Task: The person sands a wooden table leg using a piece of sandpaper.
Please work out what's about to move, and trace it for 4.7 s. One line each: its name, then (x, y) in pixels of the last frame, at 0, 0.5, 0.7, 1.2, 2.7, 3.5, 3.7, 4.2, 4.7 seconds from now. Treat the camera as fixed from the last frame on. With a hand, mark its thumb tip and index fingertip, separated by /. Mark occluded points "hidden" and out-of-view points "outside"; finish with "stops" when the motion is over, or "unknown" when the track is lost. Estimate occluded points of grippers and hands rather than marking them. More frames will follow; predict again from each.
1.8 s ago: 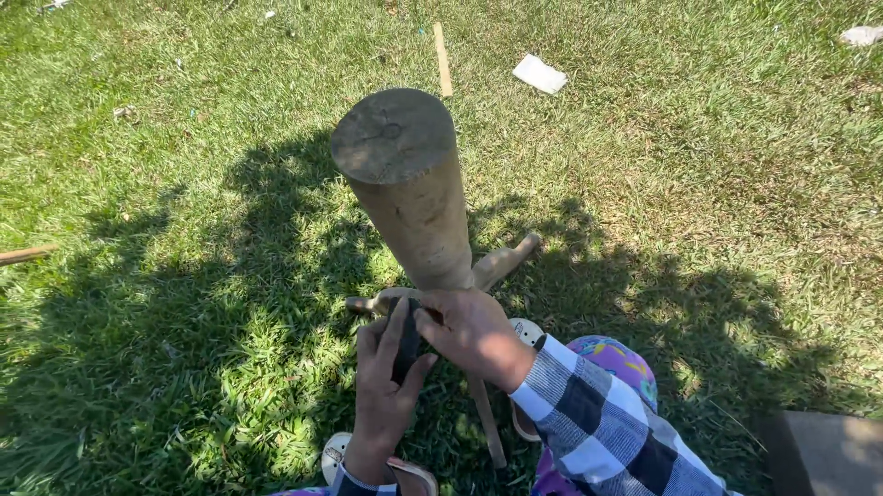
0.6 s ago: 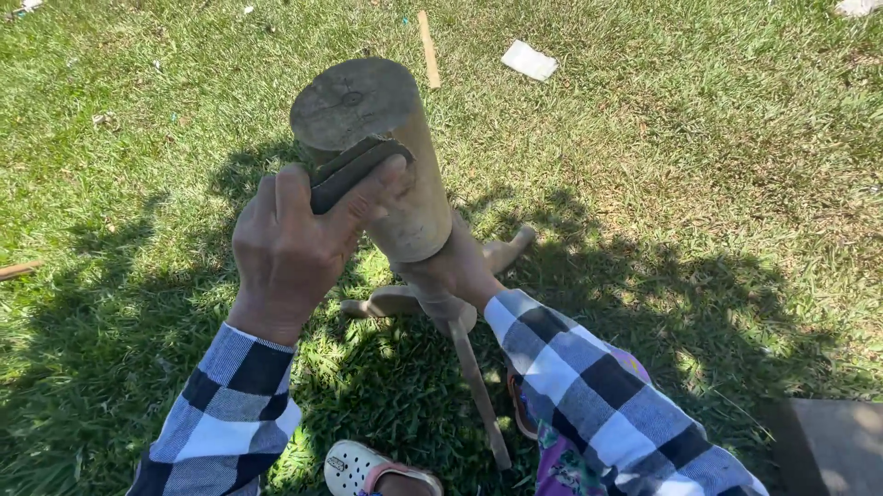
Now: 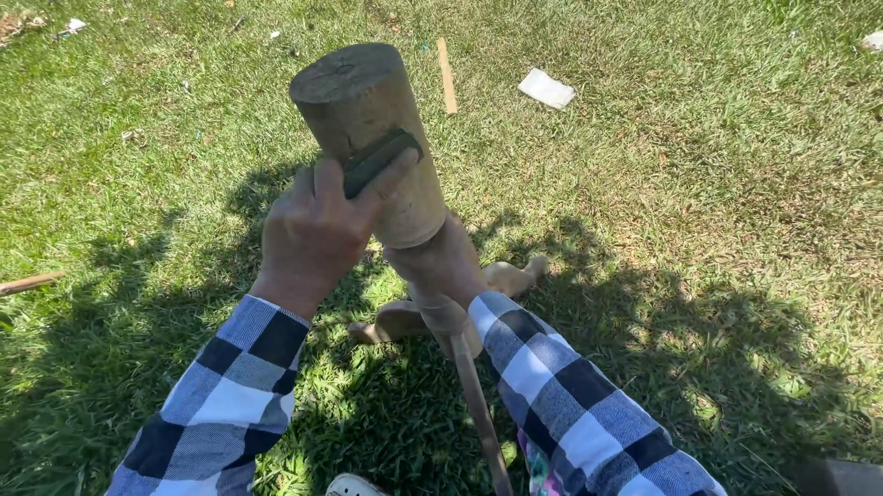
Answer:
dark folded sandpaper: (375, 161) (399, 209) (370, 143) (385, 208) (370, 248) (382, 220) (339, 142) (371, 159) (395, 213)
left hand: (367, 191)/(414, 151) (382, 235)/(431, 206) (377, 178)/(404, 135) (370, 234)/(418, 206) (380, 257)/(391, 234) (359, 237)/(410, 209) (337, 201)/(387, 157) (358, 197)/(397, 148) (370, 227)/(417, 192)
right hand: (385, 254)/(409, 215) (383, 255)/(423, 203) (382, 253)/(424, 202) (390, 254)/(424, 208) (391, 268)/(403, 221) (377, 274)/(404, 218) (372, 277)/(409, 212) (378, 280)/(412, 214) (381, 285)/(409, 216)

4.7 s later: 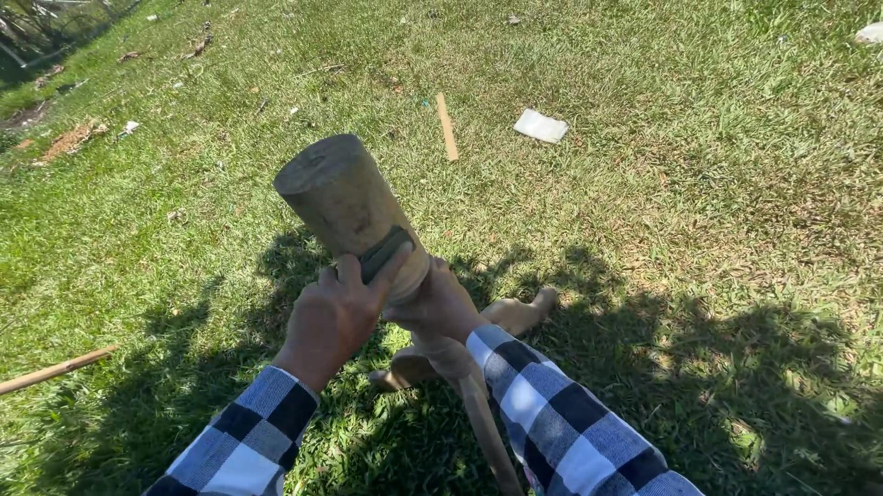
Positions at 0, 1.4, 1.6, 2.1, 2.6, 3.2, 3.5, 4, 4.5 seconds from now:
dark folded sandpaper: (382, 254) (341, 268) (337, 260) (288, 214) (318, 252) (265, 227) (320, 277) (328, 282) (341, 267)
left hand: (362, 269)/(399, 233) (371, 280)/(348, 251) (363, 274)/(345, 243) (328, 226)/(291, 195) (347, 267)/(322, 238) (301, 242)/(262, 214) (347, 290)/(321, 260) (349, 292)/(330, 264) (347, 291)/(342, 255)
right hand: (386, 323)/(406, 255) (386, 311)/(398, 255) (393, 311)/(402, 263) (398, 290)/(405, 247) (400, 291)/(402, 249) (398, 301)/(403, 255) (402, 292)/(403, 252) stops

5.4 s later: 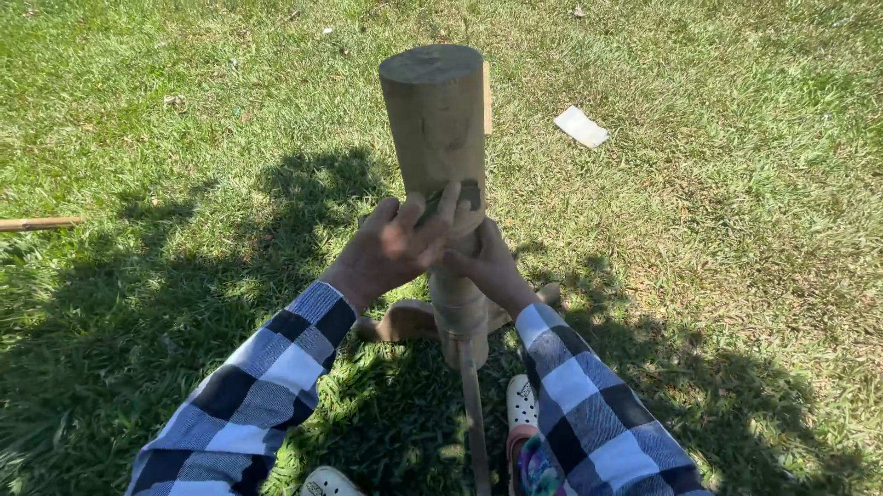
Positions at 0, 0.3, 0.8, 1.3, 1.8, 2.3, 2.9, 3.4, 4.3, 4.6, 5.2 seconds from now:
dark folded sandpaper: (448, 201) (452, 213) (445, 217) (431, 211) (417, 225) (397, 175) (340, 207) (353, 269) (396, 285) (383, 284) (355, 292)
left hand: (442, 228)/(468, 202) (433, 235)/(450, 202) (439, 240)/(446, 216) (423, 233)/(448, 206) (420, 247)/(438, 217) (413, 206)/(405, 163) (374, 238)/(338, 207) (376, 280)/(348, 256) (402, 294)/(399, 278) (394, 295)/(387, 275) (349, 299)/(357, 289)
right hand: (446, 255)/(465, 214) (448, 256)/(467, 218) (443, 258)/(464, 217) (447, 258)/(467, 223) (439, 261)/(460, 220) (454, 262)/(462, 220) (492, 266)/(487, 238) (485, 280)/(483, 258) (452, 280)/(460, 251) (446, 279)/(453, 254) (509, 247)/(509, 239)

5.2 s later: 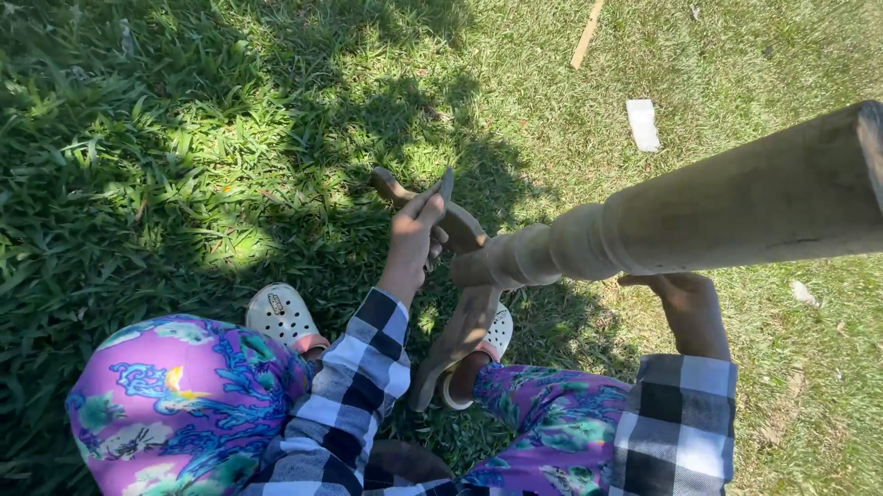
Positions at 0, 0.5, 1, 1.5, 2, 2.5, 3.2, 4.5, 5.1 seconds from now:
dark folded sandpaper: (443, 193) (519, 232) (534, 250) (526, 246) (541, 247) (530, 242) (521, 229) (435, 214) (460, 233)
left hand: (436, 198)/(442, 187) (512, 243)/(517, 217) (534, 268)/(536, 260) (526, 258)/(534, 235) (541, 259)/(546, 235) (529, 251)/(534, 231) (517, 235)/(528, 223) (415, 196)/(433, 171) (456, 208)/(475, 188)
right hand: (639, 277)/(635, 264) (763, 259)/(757, 238) (760, 276)/(804, 238) (745, 252)/(784, 225) (753, 247)/(782, 211) (733, 243)/(777, 219) (744, 245)/(818, 224) (746, 261)/(816, 233) (867, 305)/(843, 251)

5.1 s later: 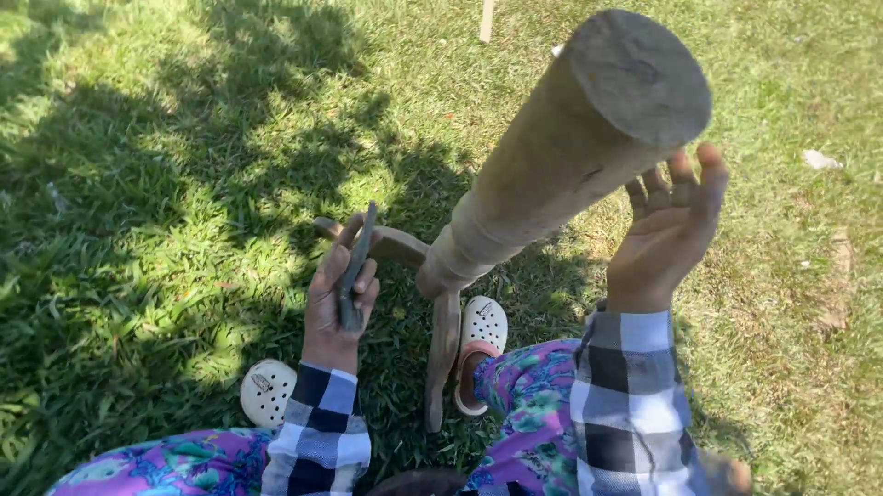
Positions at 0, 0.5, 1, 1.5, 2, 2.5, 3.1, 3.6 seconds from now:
dark folded sandpaper: (356, 267) (386, 282) (399, 286) (560, 221) (567, 204) (671, 58) (629, 153) (671, 63)
left hand: (334, 249)/(358, 218) (383, 259)/(398, 228) (403, 263)/(403, 227) (540, 248)/(602, 214) (539, 201)/(602, 187) (610, 114)/(684, 75) (586, 184)/(644, 151) (617, 131)/(694, 88)
right hand: (735, 189)/(708, 138) (711, 205)/(716, 171) (728, 200)/(726, 171) (652, 89)/(639, 44) outside outside outside outside

